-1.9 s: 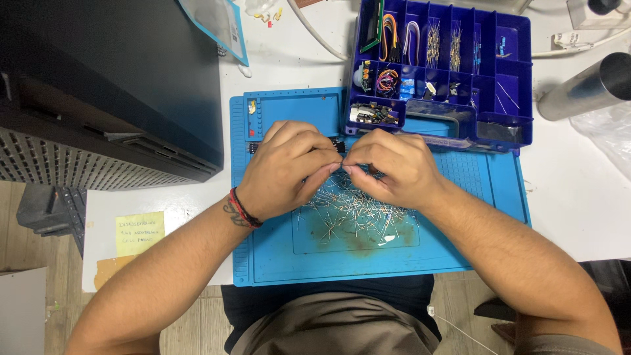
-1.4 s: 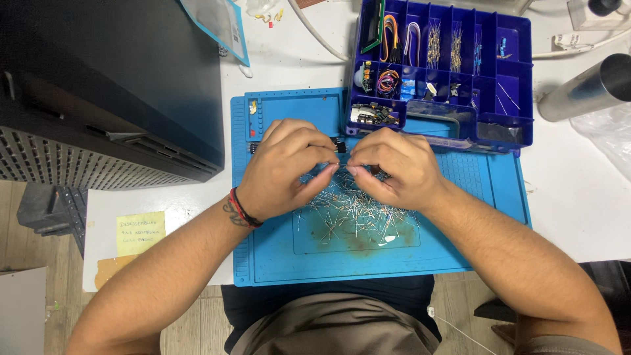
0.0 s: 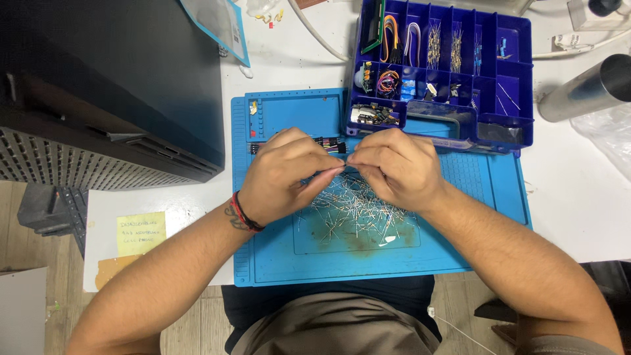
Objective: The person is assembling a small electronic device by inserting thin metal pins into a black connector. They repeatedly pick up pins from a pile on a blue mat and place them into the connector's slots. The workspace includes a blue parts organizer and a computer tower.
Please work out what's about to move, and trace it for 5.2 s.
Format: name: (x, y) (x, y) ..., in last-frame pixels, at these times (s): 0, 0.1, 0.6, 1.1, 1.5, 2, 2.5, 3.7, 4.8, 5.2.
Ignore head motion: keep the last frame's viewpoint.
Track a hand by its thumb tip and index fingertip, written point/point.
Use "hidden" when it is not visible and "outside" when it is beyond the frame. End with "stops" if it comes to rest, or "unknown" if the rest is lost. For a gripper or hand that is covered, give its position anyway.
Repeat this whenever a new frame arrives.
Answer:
left hand: (337, 165)/(341, 165) (338, 165)/(340, 163) (336, 166)/(338, 166) (334, 160)/(340, 160) (331, 158)/(337, 157) (333, 159)/(336, 159) (335, 163)/(337, 163) (338, 170)/(341, 152) (307, 146)/(324, 144) (321, 139)/(292, 165)
right hand: (355, 154)/(352, 160) (351, 156)/(349, 160) (349, 160)/(347, 166) (349, 159)/(348, 161) (350, 153)/(350, 160) (346, 160)/(347, 162) (346, 163)/(347, 165) (455, 65)/(500, 12) (362, 156)/(362, 146) (348, 174)/(380, 189)

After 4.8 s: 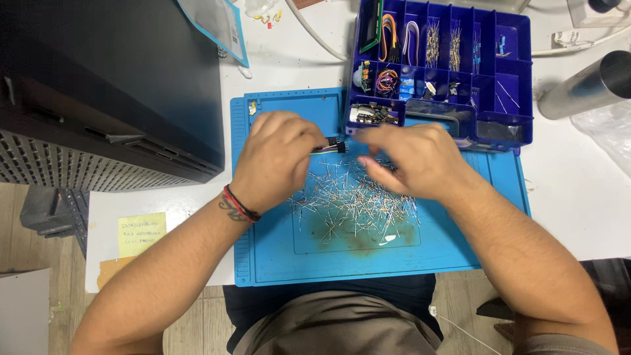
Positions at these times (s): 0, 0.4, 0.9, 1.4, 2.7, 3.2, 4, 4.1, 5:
left hand: (307, 146)/(323, 144) (320, 138)/(291, 166) (320, 147)/(279, 170) (259, 144)/(294, 130) (334, 164)/(335, 162) (349, 171)/(345, 164) (339, 167)/(339, 166) stops
right hand: (361, 156)/(361, 145) (347, 174)/(379, 189) (342, 181)/(351, 176) (337, 203)/(343, 187) (346, 166)/(346, 163) (353, 162)/(355, 160) (348, 165)/(351, 166) stops

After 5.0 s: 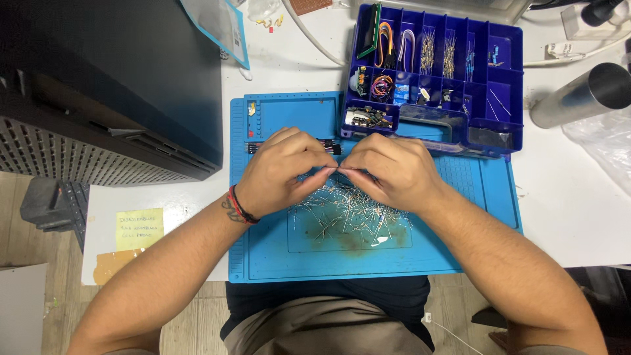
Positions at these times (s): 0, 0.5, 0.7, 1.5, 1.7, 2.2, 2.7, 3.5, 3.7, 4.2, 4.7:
left hand: (331, 165)/(335, 164) (332, 168)/(336, 166) (332, 166)/(335, 162) (333, 168)/(327, 167) (332, 166)/(338, 166) (331, 171)/(339, 168) (331, 171)/(333, 172) (331, 159)/(333, 157) stops
right hand: (343, 165)/(344, 166) (344, 167)/(343, 169) (346, 164)/(345, 165) (340, 173)/(348, 166) (342, 168)/(345, 165) (336, 173)/(340, 165) (339, 165)/(339, 165) (344, 155)/(346, 159) stops

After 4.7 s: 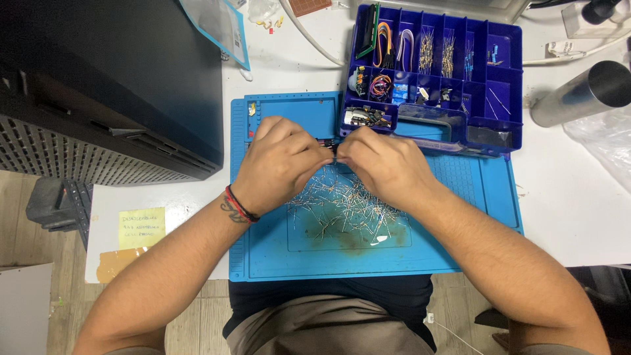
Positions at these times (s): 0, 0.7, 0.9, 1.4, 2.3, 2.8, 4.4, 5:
small resistor with thin wire leads: (335, 158) (335, 162) (335, 162) (336, 166) (339, 166) (339, 165) (325, 145) (326, 147)
left hand: (328, 155)/(329, 156) (330, 160)/(333, 157) (328, 160)/(331, 160) (333, 161)/(330, 160) (332, 163)/(332, 161) (332, 165)/(334, 163) (318, 145)/(320, 142) (317, 147)/(319, 145)
right hand: (346, 153)/(343, 157) (342, 159)/(345, 159) stops

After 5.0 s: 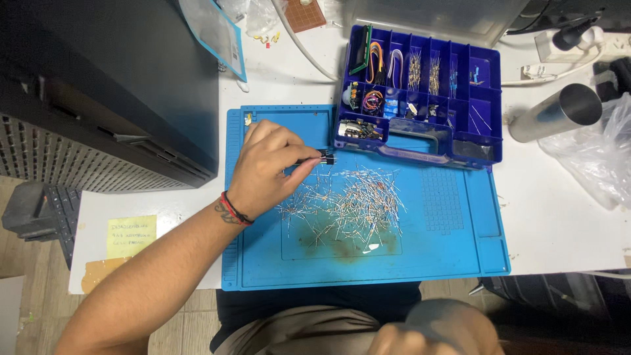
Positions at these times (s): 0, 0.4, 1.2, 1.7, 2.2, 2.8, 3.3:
left hand: (314, 157)/(316, 155) (319, 157)/(318, 155) (324, 166)/(328, 163) (324, 168)/(327, 167) (322, 164)/(329, 161) stops
right hand: outside (349, 185)/(351, 168) (332, 165)/(329, 149) (332, 163)/(327, 161) (329, 172)/(330, 139) (321, 177)/(325, 137) (329, 166)/(329, 138)

